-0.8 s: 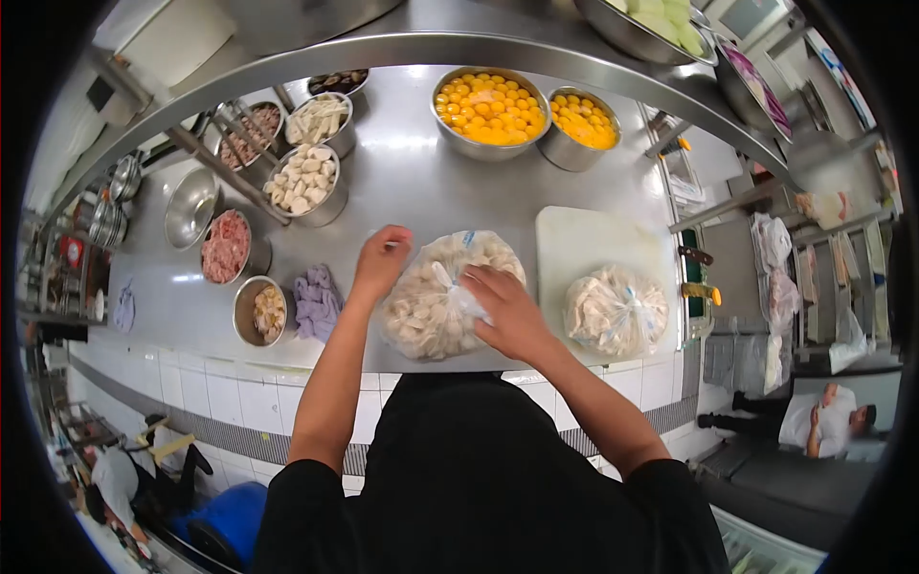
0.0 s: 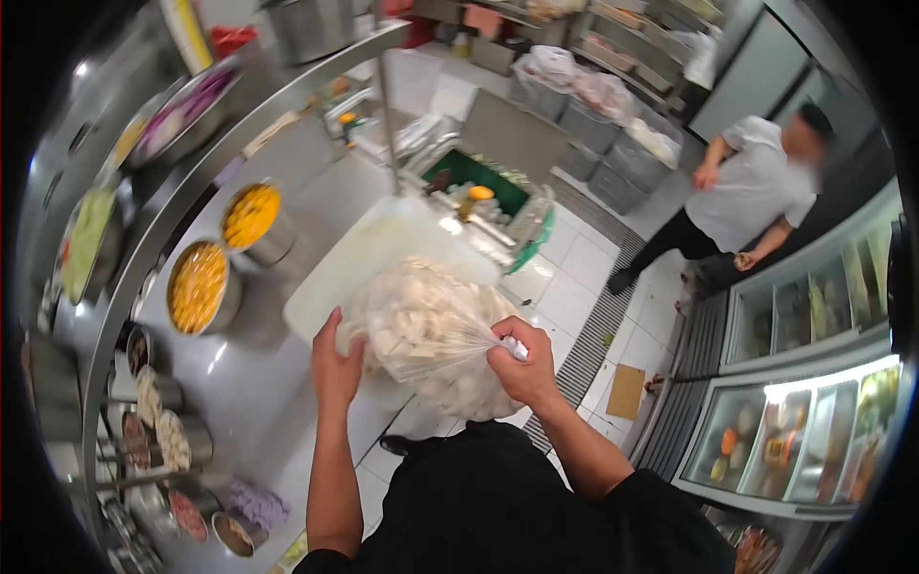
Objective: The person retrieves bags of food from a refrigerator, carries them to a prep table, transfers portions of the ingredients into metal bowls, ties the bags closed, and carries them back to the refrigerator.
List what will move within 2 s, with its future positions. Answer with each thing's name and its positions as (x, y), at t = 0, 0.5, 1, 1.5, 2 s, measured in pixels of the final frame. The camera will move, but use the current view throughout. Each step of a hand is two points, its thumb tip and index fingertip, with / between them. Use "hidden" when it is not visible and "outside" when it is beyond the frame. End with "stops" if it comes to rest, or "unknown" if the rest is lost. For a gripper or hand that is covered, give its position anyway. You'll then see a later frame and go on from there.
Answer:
clear plastic bag of round white food balls: (445, 340) (640, 260) (694, 184) (735, 233) (748, 192)
smaller clear plastic bag of pale food strips: (369, 324) (358, 316) (542, 111) (618, 153) (627, 161)
left hand: (351, 333)/(334, 315) (332, 282)/(319, 275) (539, 72)/(529, 73) (622, 138)/(620, 136) (636, 147)/(628, 143)
right hand: (491, 345)/(489, 337) (662, 265)/(661, 264) (713, 196)/(712, 195) (745, 240)/(746, 241) (758, 199)/(758, 200)

